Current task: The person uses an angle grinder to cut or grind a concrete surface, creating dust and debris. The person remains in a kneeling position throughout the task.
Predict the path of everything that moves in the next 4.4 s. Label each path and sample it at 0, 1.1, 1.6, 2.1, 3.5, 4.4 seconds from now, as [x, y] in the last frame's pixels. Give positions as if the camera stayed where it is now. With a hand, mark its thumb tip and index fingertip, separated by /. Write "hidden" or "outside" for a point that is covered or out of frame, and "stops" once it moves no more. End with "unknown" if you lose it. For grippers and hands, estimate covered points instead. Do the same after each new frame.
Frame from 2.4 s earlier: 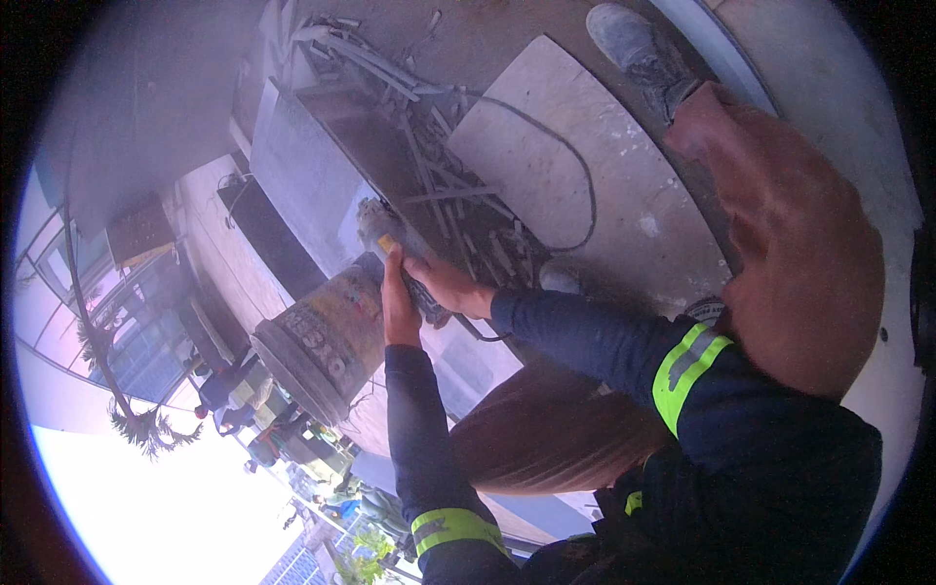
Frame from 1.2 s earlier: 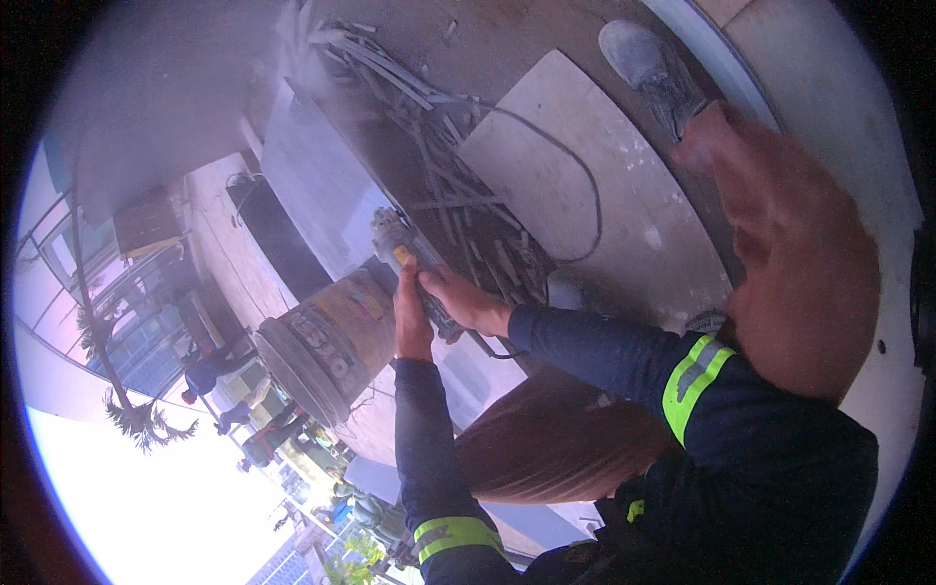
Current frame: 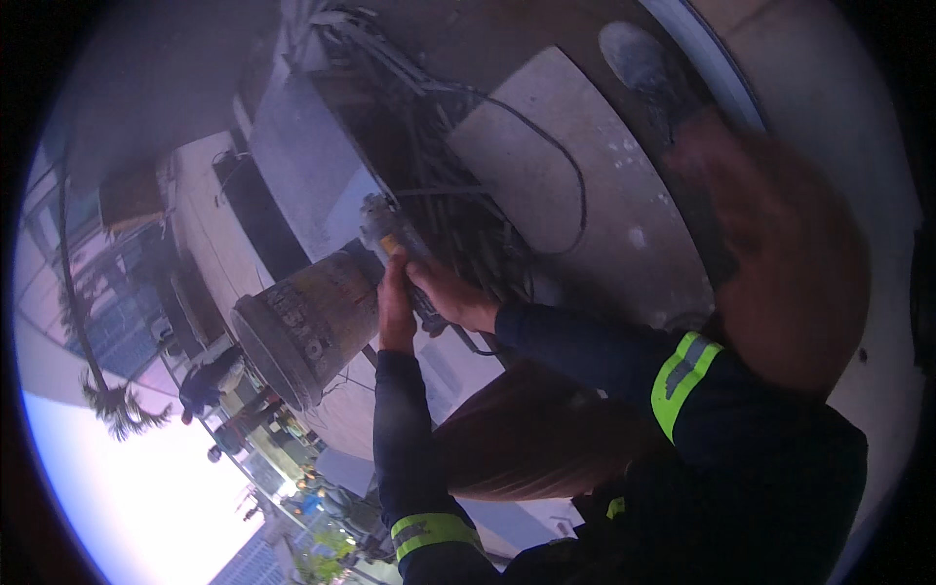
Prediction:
corded angle grinder: [395, 252] [403, 233] [410, 231] [395, 254] [383, 248] [394, 261]
left hand: [394, 255]/[414, 249] [406, 234]/[426, 241] [412, 235]/[427, 245] [394, 257]/[413, 253] [385, 248]/[404, 247] [395, 261]/[415, 262]
right hand: [412, 262]/[405, 268] [418, 242]/[414, 262] [423, 243]/[416, 264] [415, 264]/[407, 266] [400, 260]/[393, 268] [415, 276]/[411, 277]

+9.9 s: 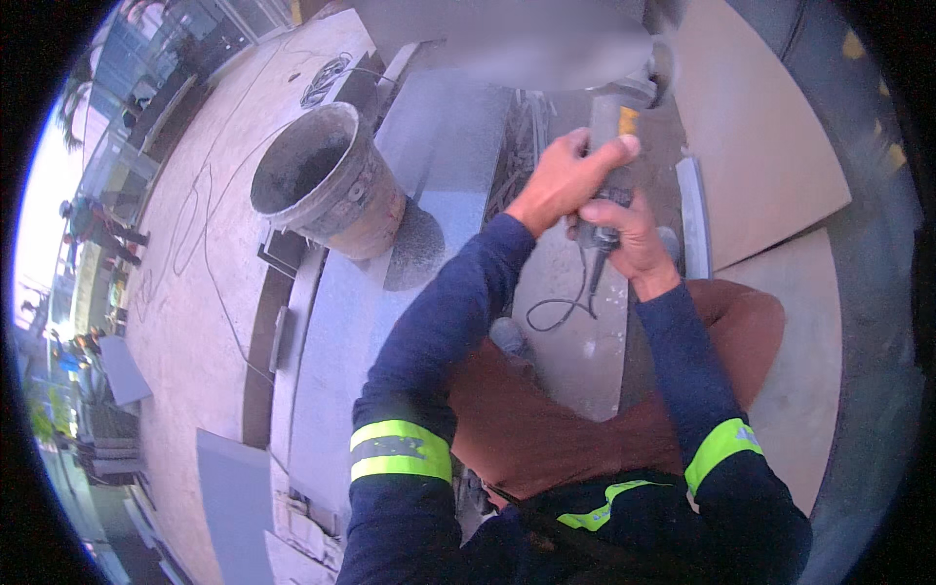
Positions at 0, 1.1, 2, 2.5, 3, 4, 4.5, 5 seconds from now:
corded angle grinder: [614, 139] [660, 109] [652, 131] [642, 90] [599, 138] [564, 289] [571, 313] [586, 279]
left hand: [629, 140]/[610, 158] [477, 460]/[480, 456] [420, 524]/[431, 528] [414, 563]/[432, 570] outside [588, 302]/[583, 310] [532, 336]/[516, 313] [483, 518]/[483, 518]
right hand: [592, 206]/[584, 171] [663, 145]/[647, 145] [648, 166]/[642, 169] [642, 134]/[642, 142] [602, 181]/[599, 176] [568, 365]/[568, 318] [575, 372]/[572, 340] [581, 334]/[575, 313]

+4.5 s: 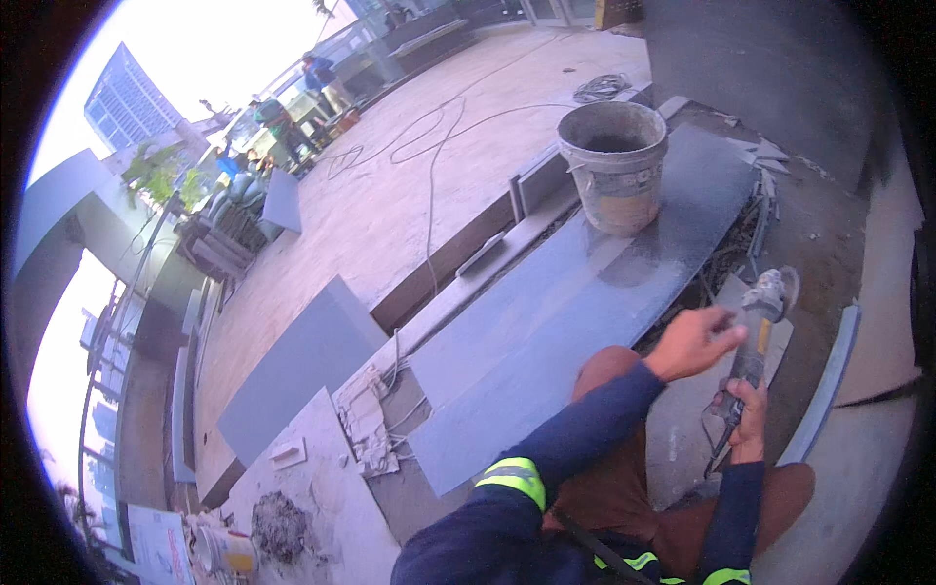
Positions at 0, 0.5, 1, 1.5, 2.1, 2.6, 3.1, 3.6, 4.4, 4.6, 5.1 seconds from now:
corded angle grinder: [753, 342] [771, 324] [744, 292] [759, 326] [723, 313] [712, 262] [708, 243] [705, 240] stops
left hand: [733, 332]/[725, 317] [539, 501]/[535, 503] [483, 516]/[480, 520] [653, 315]/[647, 299] [727, 319]/[714, 328] [716, 266]/[703, 273] [712, 239]/[704, 248] stops
right hand: [736, 385]/[740, 367] [753, 359]/[751, 349] [725, 319]/[717, 315] [738, 346]/[732, 343] [695, 352]/[711, 326] [713, 281]/[701, 280] [707, 255]/[700, 257] [701, 251]/[696, 251] stops

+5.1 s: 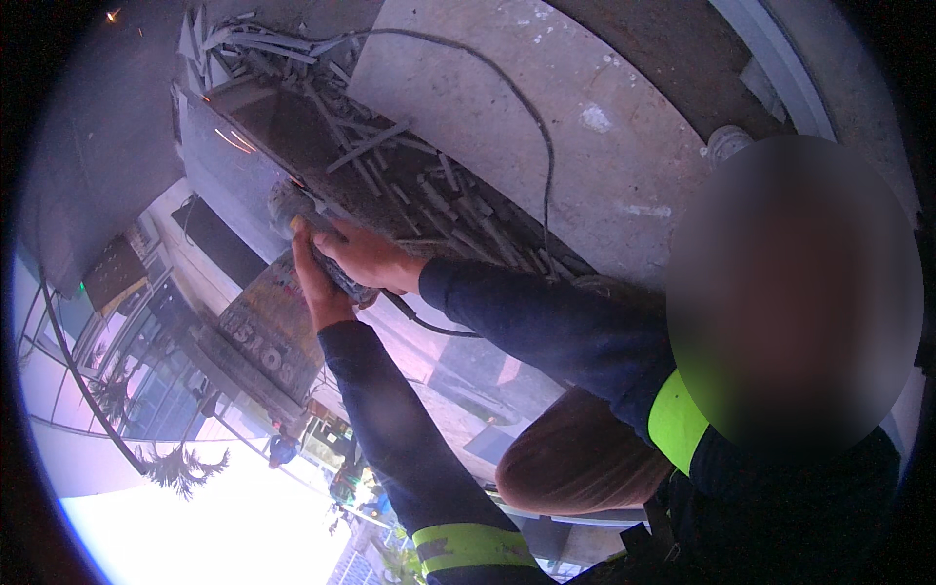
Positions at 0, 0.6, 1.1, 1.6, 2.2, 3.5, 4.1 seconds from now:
corded angle grinder: [309, 234] [314, 235] [316, 238] [321, 244] [332, 252] [316, 242] [319, 238]
left hand: [296, 223]/[319, 209] [303, 229]/[325, 215] [307, 233]/[331, 219] [312, 239]/[337, 224] [321, 248]/[346, 230] [307, 232]/[333, 219] [311, 232]/[338, 219]
right hand: [319, 237]/[329, 222] [328, 243]/[331, 229] [332, 248]/[336, 233] [338, 253]/[341, 239] [350, 263]/[350, 244] [333, 249]/[335, 235] [335, 247]/[338, 227]

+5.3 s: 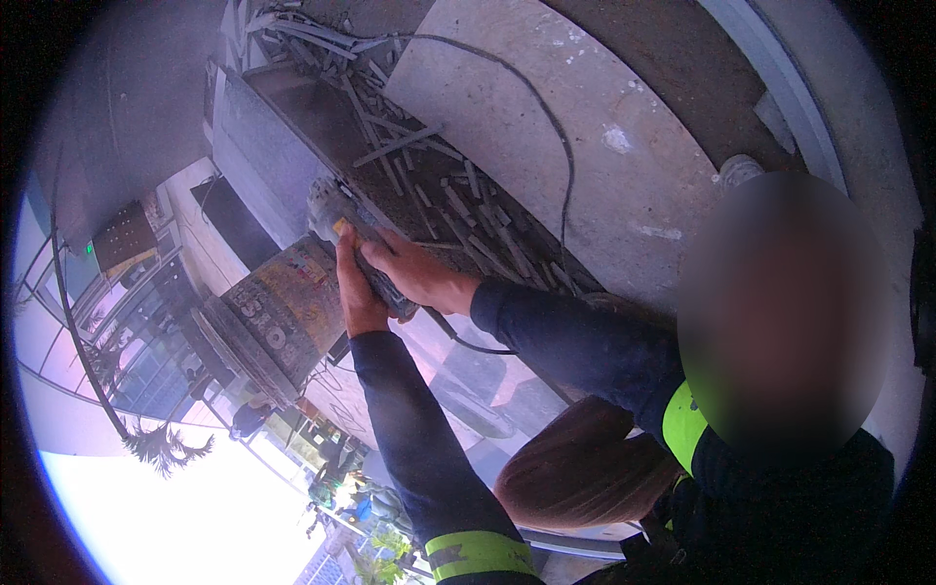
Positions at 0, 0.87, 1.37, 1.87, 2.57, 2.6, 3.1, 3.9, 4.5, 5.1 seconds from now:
corded angle grinder: [348, 234] [351, 235] [354, 240] [349, 236] [354, 245] [355, 247] [353, 242] [358, 245] [362, 251] [363, 251]
left hand: [341, 229]/[369, 220] [341, 228]/[369, 220] [345, 233]/[372, 226] [342, 227]/[367, 223] [349, 240]/[373, 229] [350, 241]/[374, 231] [346, 236]/[372, 234] [350, 236]/[379, 234] [356, 246]/[383, 243] [356, 246]/[381, 240]
right hand: [366, 246]/[365, 234] [368, 246]/[365, 232] [373, 252]/[368, 242] [364, 239]/[359, 245] [373, 251]/[372, 257] [375, 252]/[374, 259] [369, 248]/[369, 259] [375, 248]/[369, 263] [382, 257]/[378, 263] [382, 255]/[374, 271]

